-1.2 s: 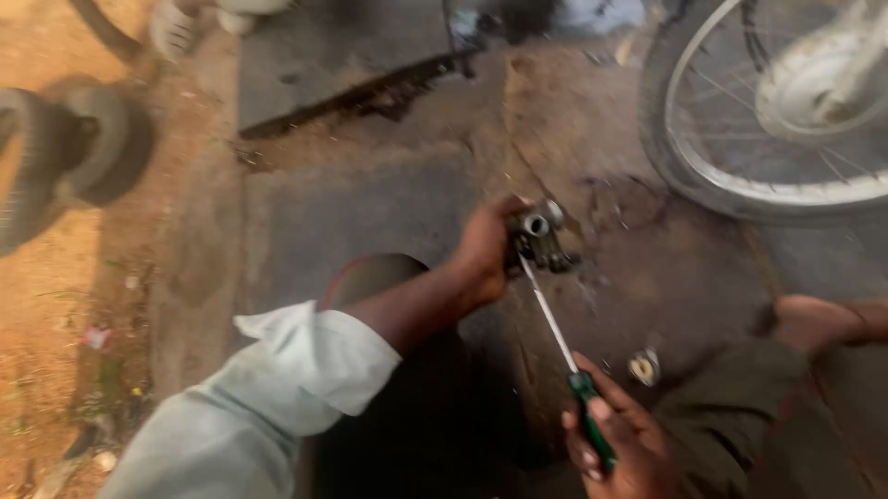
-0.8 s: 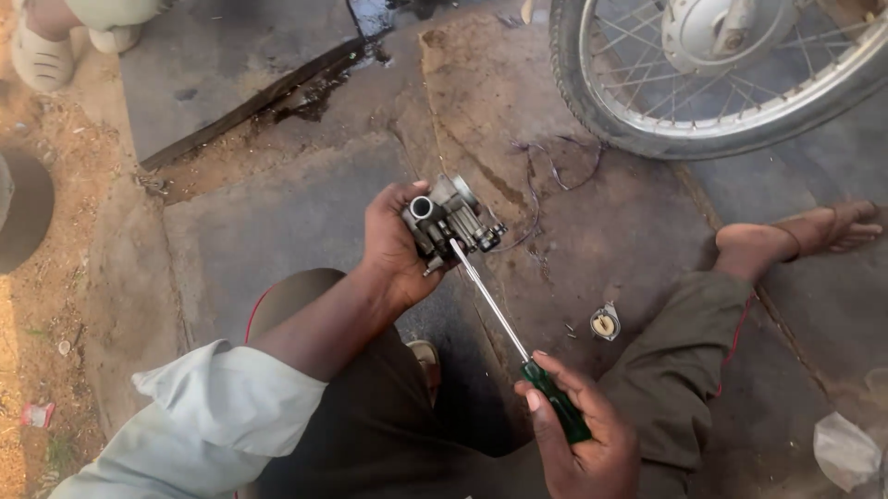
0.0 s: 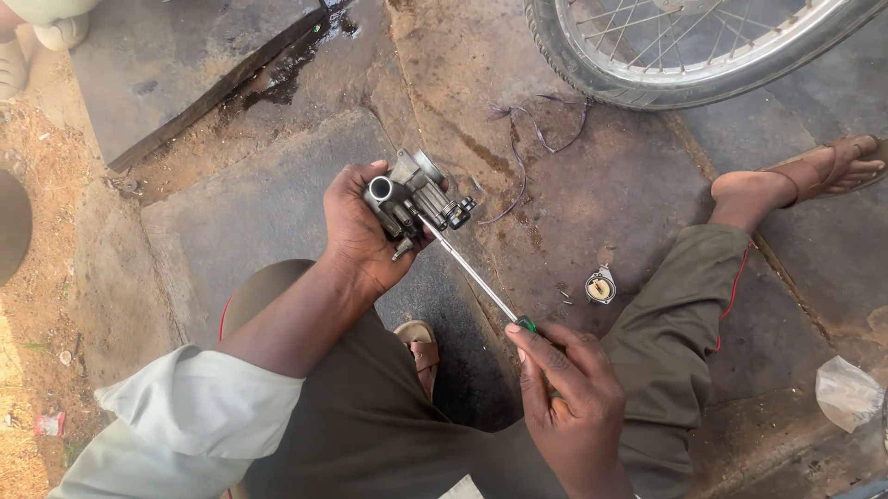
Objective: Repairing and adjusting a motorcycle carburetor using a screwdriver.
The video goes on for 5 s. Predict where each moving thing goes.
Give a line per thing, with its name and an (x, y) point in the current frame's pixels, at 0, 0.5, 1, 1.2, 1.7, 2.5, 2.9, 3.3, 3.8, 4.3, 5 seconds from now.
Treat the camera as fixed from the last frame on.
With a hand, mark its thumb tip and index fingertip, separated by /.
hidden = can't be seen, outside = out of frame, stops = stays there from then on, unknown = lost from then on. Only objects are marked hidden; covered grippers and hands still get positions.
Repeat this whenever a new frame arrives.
metal motorcycle carburetor: (413, 198) (420, 203) (418, 202) (420, 202) (426, 205) (439, 219) (437, 222) (440, 220) (441, 220) (450, 231) (462, 236)
green-handled screwdriver: (497, 298) (492, 304) (496, 302) (497, 302) (492, 295) (489, 299) (484, 315) (483, 305) (491, 313) (489, 315) (496, 325)
left hand: (379, 164)/(415, 165) (384, 167)/(420, 167) (381, 167)/(416, 165) (383, 170)/(418, 165) (392, 170)/(423, 162) (410, 184)/(436, 171) (407, 184)/(438, 172) (408, 187)/(436, 174) (409, 185)/(437, 175) (424, 199)/(444, 186) (439, 204)/(462, 192)
right hand: (522, 350)/(518, 323) (523, 356)/(513, 326) (526, 356)/(518, 329) (525, 358)/(515, 328) (508, 337)/(519, 327) (506, 336)/(502, 338) (514, 337)/(507, 339) (506, 339)/(501, 335) (503, 353)/(513, 330) (504, 341)/(506, 327) (524, 342)/(499, 339)

